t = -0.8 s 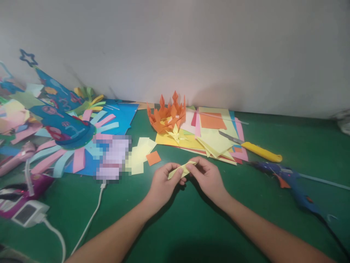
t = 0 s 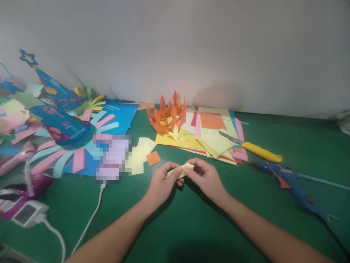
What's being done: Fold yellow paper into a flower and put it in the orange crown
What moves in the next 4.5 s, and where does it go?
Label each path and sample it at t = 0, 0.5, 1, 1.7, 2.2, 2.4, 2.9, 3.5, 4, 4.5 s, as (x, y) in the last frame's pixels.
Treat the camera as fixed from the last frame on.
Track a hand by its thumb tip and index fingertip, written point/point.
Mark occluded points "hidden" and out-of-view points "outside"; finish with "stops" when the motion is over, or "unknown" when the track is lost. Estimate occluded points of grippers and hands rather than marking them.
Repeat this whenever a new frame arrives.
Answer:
folded pale yellow paper flower: (182, 171) (181, 170) (177, 169) (179, 168) (181, 168) (182, 167) (177, 165) (179, 169) (180, 173) (181, 174)
left hand: (184, 167)/(181, 172) (187, 171)/(183, 172) (183, 171)/(174, 160) (182, 167)/(180, 164) (182, 168)/(173, 163) (184, 169)/(180, 166) (180, 168)/(174, 172) (183, 167)/(182, 170) (183, 165)/(178, 172) (183, 165)/(178, 172)

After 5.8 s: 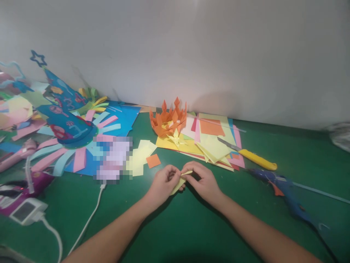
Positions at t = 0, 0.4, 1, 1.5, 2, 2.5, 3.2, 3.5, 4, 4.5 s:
folded pale yellow paper flower: (181, 180) (183, 181) (185, 180) (181, 172) (178, 172) (179, 169) (177, 168) stops
left hand: (184, 171)/(180, 176) (186, 174)/(181, 177) (185, 177)/(181, 179) (183, 168)/(177, 170) (185, 174)/(179, 168) (185, 172)/(182, 172) (183, 169)/(181, 169) stops
right hand: (184, 174)/(182, 175) (185, 172)/(182, 174) (186, 175)/(181, 177) (185, 172)/(186, 171) (186, 174)/(182, 176) (186, 174)/(181, 177) (185, 176)/(180, 168) (183, 179)/(177, 169) stops

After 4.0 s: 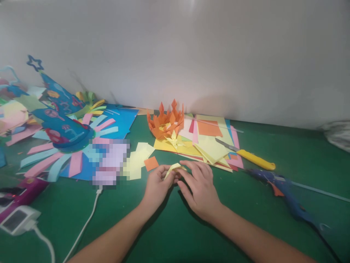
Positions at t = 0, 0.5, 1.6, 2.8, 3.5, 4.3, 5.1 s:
folded pale yellow paper flower: (173, 168) (174, 171) (174, 171) (174, 177) (177, 175) stops
left hand: (179, 170)/(177, 170) (179, 170)/(177, 170) (176, 166)/(177, 168) (180, 177)/(178, 176) (182, 174)/(182, 174) (185, 175)/(184, 174) (182, 174)/(183, 177)
right hand: (181, 180)/(176, 171) (179, 181)/(175, 172) (184, 178)/(182, 166) (182, 177)/(180, 177) (185, 174)/(182, 176) (182, 175)/(185, 179) (183, 173)/(187, 177)

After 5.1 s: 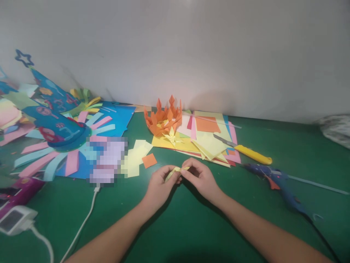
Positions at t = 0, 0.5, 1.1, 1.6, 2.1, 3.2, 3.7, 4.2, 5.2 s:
folded pale yellow paper flower: (177, 170) (177, 170) (178, 174) (178, 177) (179, 180) (181, 177) (180, 170) (179, 171) (179, 176)
left hand: (181, 171)/(182, 173) (181, 172)/(180, 176) (183, 177)/(183, 177) (184, 179)/(181, 180) (182, 173)/(179, 179) (181, 171)/(181, 177) (179, 167)/(178, 174) (176, 172)/(175, 178) (180, 173)/(178, 180)
right hand: (181, 169)/(185, 173) (180, 171)/(182, 171) (182, 174)/(179, 176) (183, 176)/(182, 178) (183, 174)/(181, 177) (183, 177)/(181, 165) (178, 173)/(181, 168) (178, 173)/(179, 178) (181, 169)/(184, 179)

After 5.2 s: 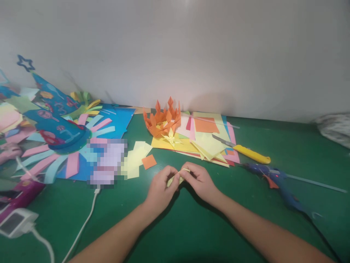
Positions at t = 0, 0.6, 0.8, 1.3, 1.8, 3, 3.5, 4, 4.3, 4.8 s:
folded pale yellow paper flower: (178, 176) (179, 183) (180, 180) (181, 178) (180, 172) (177, 165) stops
left hand: (179, 174)/(177, 180) (183, 175)/(178, 181) (183, 174)/(179, 179) (183, 172)/(181, 177) (182, 173)/(180, 179) (176, 169)/(174, 166) stops
right hand: (180, 170)/(184, 179) (179, 172)/(185, 179) (180, 170)/(186, 178) (182, 167)/(187, 174) (183, 166)/(188, 169) (182, 168)/(181, 169) (180, 170)/(179, 171) (183, 168)/(181, 169) stops

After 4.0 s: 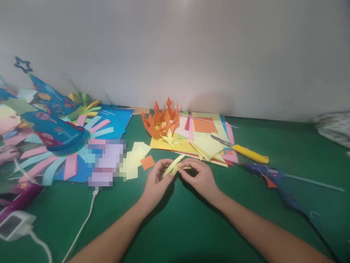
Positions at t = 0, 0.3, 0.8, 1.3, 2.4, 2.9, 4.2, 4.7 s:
folded pale yellow paper flower: (175, 166) (175, 166) (175, 167) (174, 167) (176, 170) (177, 172) (175, 176) (175, 177)
left hand: (176, 173)/(174, 164) (175, 173)/(173, 164) (178, 175)/(174, 165) (179, 177)/(173, 164) (176, 171)/(175, 166) (173, 171)/(174, 169) (170, 173)/(174, 177) (170, 174)/(174, 177)

